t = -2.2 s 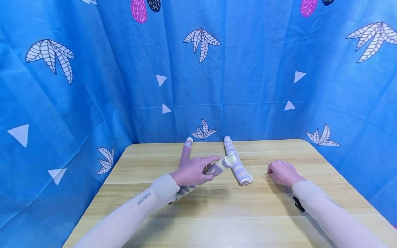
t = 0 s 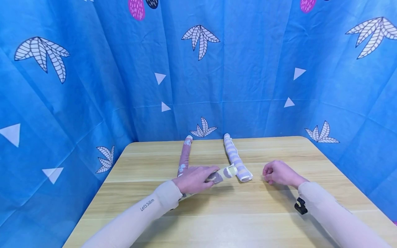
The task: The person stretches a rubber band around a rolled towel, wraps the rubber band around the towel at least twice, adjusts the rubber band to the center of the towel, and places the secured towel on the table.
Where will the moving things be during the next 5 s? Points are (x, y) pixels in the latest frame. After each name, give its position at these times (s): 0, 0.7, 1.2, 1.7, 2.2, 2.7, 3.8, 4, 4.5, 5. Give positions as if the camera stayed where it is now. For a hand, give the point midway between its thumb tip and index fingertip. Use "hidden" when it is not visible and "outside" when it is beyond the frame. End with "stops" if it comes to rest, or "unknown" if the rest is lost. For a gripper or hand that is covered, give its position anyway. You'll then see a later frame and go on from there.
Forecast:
rolled yellow towel with purple pattern: (202, 185) (202, 186) (202, 187) (202, 188) (202, 188) (204, 187) (207, 189) (208, 190) (207, 192) (204, 188)
thin tan rubber band: (264, 178) (249, 177) (249, 172) (249, 174) (250, 173) (247, 175) (240, 176) (235, 178) (228, 180) (225, 173)
left hand: (216, 178) (216, 178) (215, 179) (214, 179) (214, 179) (217, 179) (220, 181) (221, 183) (224, 184) (218, 176)
right hand: (262, 179) (250, 180) (249, 174) (252, 174) (245, 168) (241, 175) (233, 173) (228, 178) (223, 178) (224, 176)

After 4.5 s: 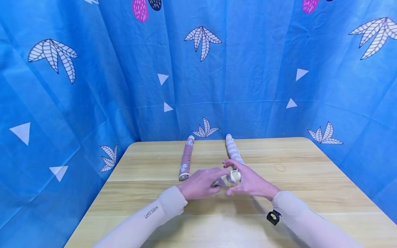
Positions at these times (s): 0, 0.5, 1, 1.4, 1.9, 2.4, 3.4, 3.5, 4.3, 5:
rolled yellow towel with purple pattern: (207, 190) (204, 186) (209, 194) (207, 197) (209, 202) (208, 194) (208, 186) (207, 186) (208, 186) (206, 178)
thin tan rubber band: (228, 178) (225, 172) (226, 170) (223, 169) (227, 180) (223, 180) (228, 176) (228, 176) (228, 177) hidden
left hand: (224, 183) (218, 175) (221, 174) (217, 174) (226, 183) (220, 177) (221, 178) (221, 179) (222, 180) (225, 180)
right hand: (222, 177) (224, 175) (227, 173) (241, 160) (226, 170) (221, 183) (230, 169) (229, 170) (229, 174) (230, 175)

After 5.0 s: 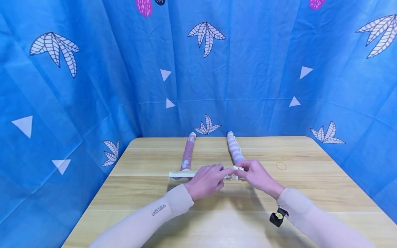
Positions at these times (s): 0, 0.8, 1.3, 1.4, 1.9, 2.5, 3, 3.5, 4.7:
rolled yellow towel with purple pattern: (208, 175) (210, 183) (211, 183) (211, 183) (210, 180) (212, 180) (210, 180) (210, 181) (213, 183)

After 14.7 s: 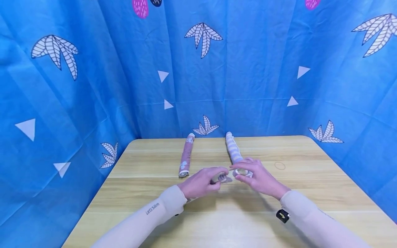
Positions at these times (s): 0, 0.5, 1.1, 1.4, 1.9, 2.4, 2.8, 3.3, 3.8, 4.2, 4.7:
rolled yellow towel with purple pattern: (213, 184) (213, 183) (212, 180) (212, 179) (213, 180) (213, 180) (212, 179) (212, 179) (212, 180) (212, 179) (211, 175)

